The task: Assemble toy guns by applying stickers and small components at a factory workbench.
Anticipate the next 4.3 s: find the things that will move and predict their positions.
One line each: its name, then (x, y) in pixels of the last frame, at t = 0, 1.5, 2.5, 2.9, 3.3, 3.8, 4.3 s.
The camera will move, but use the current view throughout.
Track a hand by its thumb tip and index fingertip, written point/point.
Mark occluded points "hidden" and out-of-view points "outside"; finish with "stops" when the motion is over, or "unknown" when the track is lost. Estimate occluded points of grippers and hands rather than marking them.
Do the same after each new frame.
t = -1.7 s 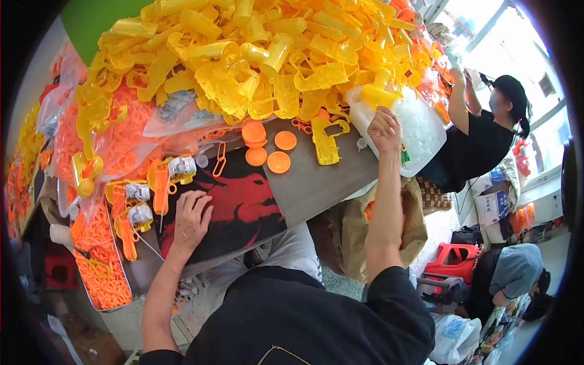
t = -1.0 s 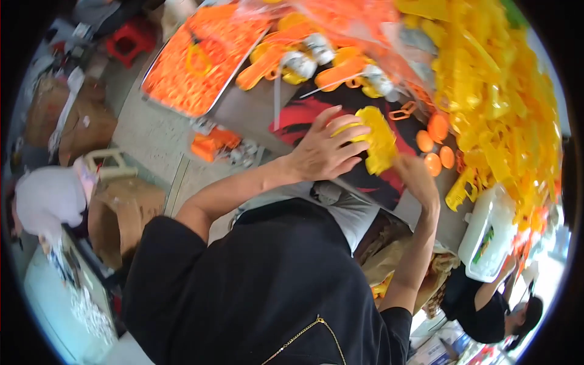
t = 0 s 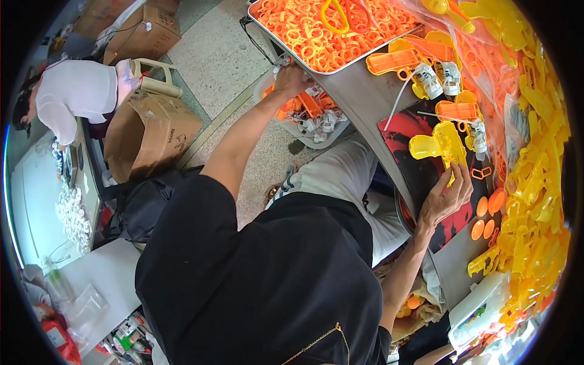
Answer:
yellow toy gun half shell: (444, 146) (445, 149) (445, 149) (450, 157) (453, 157) (463, 171) (454, 155)
white motor mechanism with tube: (286, 62) (411, 153) (496, 272) (463, 224) (455, 206) stops
orange battery holder: hidden (397, 172) (467, 222) (468, 256) (483, 207) stops
left hand: (311, 84)/(305, 65) (369, 114)/(388, 122) (476, 153)/(486, 142) (436, 145)/(448, 132) (444, 149)/(454, 139) (453, 162)/(463, 157) (444, 155)/(455, 146)
right hand: (450, 170)/(455, 163) (406, 173)/(413, 153) (502, 260)/(497, 250) (452, 191)/(451, 190) (452, 180)/(450, 181) (449, 181)/(449, 186) (442, 168)/(445, 175)

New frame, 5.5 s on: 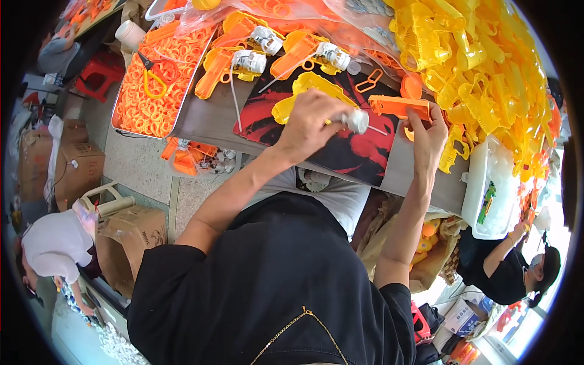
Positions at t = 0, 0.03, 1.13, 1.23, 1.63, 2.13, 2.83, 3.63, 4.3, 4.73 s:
yellow toy gun half shell: (315, 89) (315, 89) (317, 88) (316, 89) (313, 87) (322, 98) (327, 103) (337, 111) (337, 101) (337, 98)
white motor mechanism with tube: (352, 120) (355, 127) hidden hidden hidden (344, 106) (356, 110) (334, 99) (321, 76) (337, 84)
orange battery holder: (399, 107) (398, 106) (309, 103) (310, 104) (310, 103) (307, 101) (308, 98) (293, 118) (292, 110) (292, 110)
left hand: (343, 127)/(352, 110) (343, 131)/(354, 116) (306, 113)/(302, 93) (307, 114)/(304, 95) (306, 115)/(304, 97) (308, 111)/(308, 96) (309, 113)/(306, 106) (326, 107)/(339, 86) (322, 92)/(332, 70) (327, 92)/(345, 72)
right hand: (409, 111)/(411, 107) (407, 110)/(409, 105) (332, 108)/(334, 94) (331, 108)/(332, 94) (329, 101)/(326, 90) (339, 107)/(337, 93) (362, 119)/(365, 111) (344, 140)/(349, 139) (330, 123)/(360, 84) (332, 116)/(358, 71)

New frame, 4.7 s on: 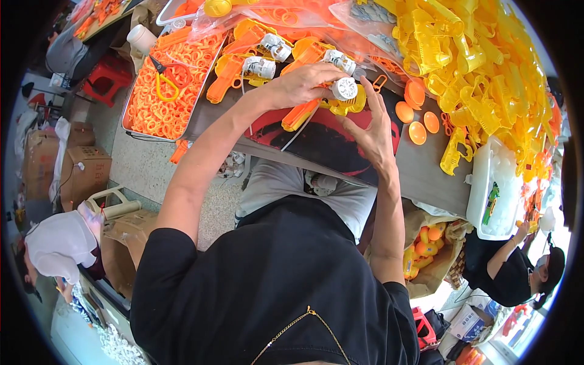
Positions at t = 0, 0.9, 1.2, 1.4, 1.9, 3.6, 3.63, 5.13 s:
yellow toy gun half shell: (343, 102) (342, 107) (333, 125) (335, 120) (331, 103) (334, 110) (334, 109) (273, 88)
white motor mechanism with tube: (343, 89) (355, 98) (340, 114) (342, 108) (346, 103) (344, 102) (346, 103) (294, 86)
orange battery holder: (300, 114) hidden hidden hidden (313, 99) (304, 110) (303, 110) (259, 105)
orange ring trigger: hidden hidden hidden hidden (419, 136) (318, 113) (318, 114) hidden
left hand: (333, 96)/(350, 77) (340, 101)/(351, 88) (331, 117)/(341, 103) (331, 115)/(339, 100) (326, 120)/(322, 104) (327, 102)/(323, 90) (329, 102)/(325, 90) (304, 125)/(312, 115)
right hand: (339, 119)/(362, 76) (336, 116)/(366, 83) (350, 135)/(368, 103) (438, 132)/(440, 129) (411, 140)/(417, 135) (348, 124)/(352, 106) (350, 119)/(355, 101) (451, 153)/(462, 147)

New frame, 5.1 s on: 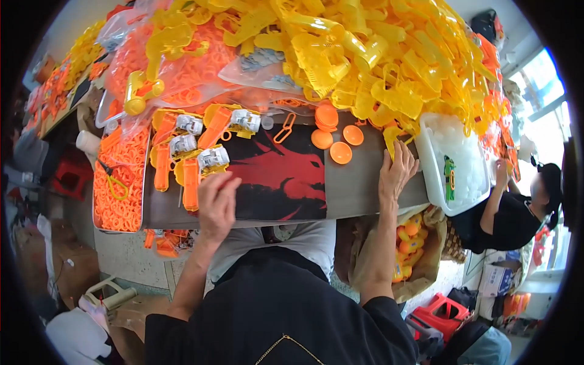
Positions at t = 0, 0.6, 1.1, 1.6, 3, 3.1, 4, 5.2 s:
yellow toy gun half shell: hidden hidden (380, 19) outside (261, 197) (255, 192) (262, 168) (262, 168)
orange battery holder: hidden hidden hidden hidden hidden hidden (146, 238) (215, 247)
left hand: (232, 190)/(235, 180) (262, 197)/(264, 183) (263, 197)/(264, 183) (263, 197)/(264, 185) (254, 207)/(250, 190) (261, 209)/(256, 188) (167, 222)/(157, 216) (196, 238)/(190, 222)
right hand: (387, 153)/(396, 141) (336, 65)/(338, 60) (410, 30)/(407, 27) outside (290, 183)/(272, 182) (299, 170)/(281, 161) (358, 160)/(348, 158) (218, 243)/(207, 236)

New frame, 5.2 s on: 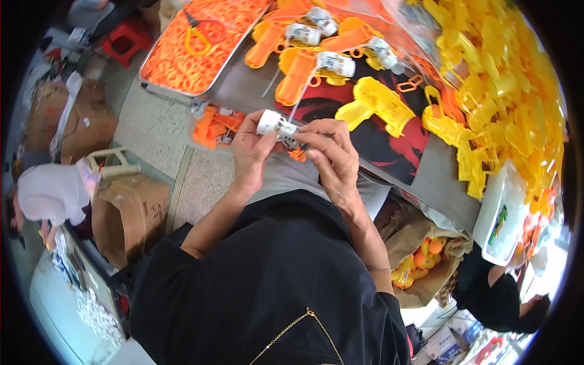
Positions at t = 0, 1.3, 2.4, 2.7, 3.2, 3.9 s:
yellow toy gun half shell: (376, 103) (387, 106) (400, 107) (392, 110) (386, 97) (381, 95)
white motor mechanism with tube: (277, 126) (403, 149) (403, 149) (403, 149) (409, 121) (412, 112)
orange battery holder: (297, 153) (441, 175) (441, 175) (441, 175) (444, 163) (439, 118)
left hand: (274, 133)/(272, 113) (376, 103)/(386, 91) (381, 107)/(396, 95) (379, 106)/(390, 96) (380, 108)/(385, 101) (385, 112)/(385, 106)
right hand: (304, 151)/(296, 136) (396, 127)/(397, 126) (397, 127)/(401, 129) (394, 127)/(397, 129) (398, 116)/(406, 110) (441, 130)/(442, 122)

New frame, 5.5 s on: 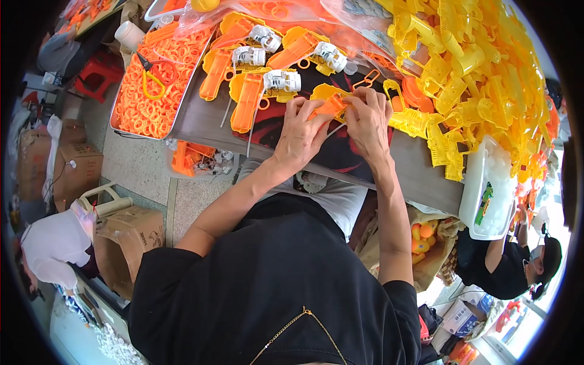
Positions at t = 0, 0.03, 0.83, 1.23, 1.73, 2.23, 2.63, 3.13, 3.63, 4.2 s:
yellow toy gun half shell: (330, 96) (329, 96) (337, 105) (337, 108) (334, 110) (343, 121) (332, 120) stops
white motor mechanism with tube: hidden hidden (359, 113) (360, 122) (362, 118) (347, 104) (339, 102) (341, 107) (340, 101) (350, 112)
orange battery holder: (328, 108) (328, 109) (325, 105) (323, 109) (324, 107) (299, 135) (299, 136) (299, 137) (299, 138) hidden
left hand: (324, 127)/(331, 116) (324, 127)/(331, 115) (324, 121)/(328, 108) (319, 126)/(326, 115) (316, 120)/(320, 108) (341, 115)/(353, 92) (337, 113)/(347, 90) (333, 112)/(351, 94) (339, 110)/(350, 90) (336, 115)/(357, 96)
right hand: (349, 110)/(348, 99) (349, 110)/(347, 99) (359, 109)/(356, 97) (367, 134)/(371, 110) (365, 130)/(375, 115) (347, 134)/(359, 116) (343, 118)/(346, 116) (338, 120)/(341, 121) (343, 114)/(345, 115) (333, 120)/(340, 116)

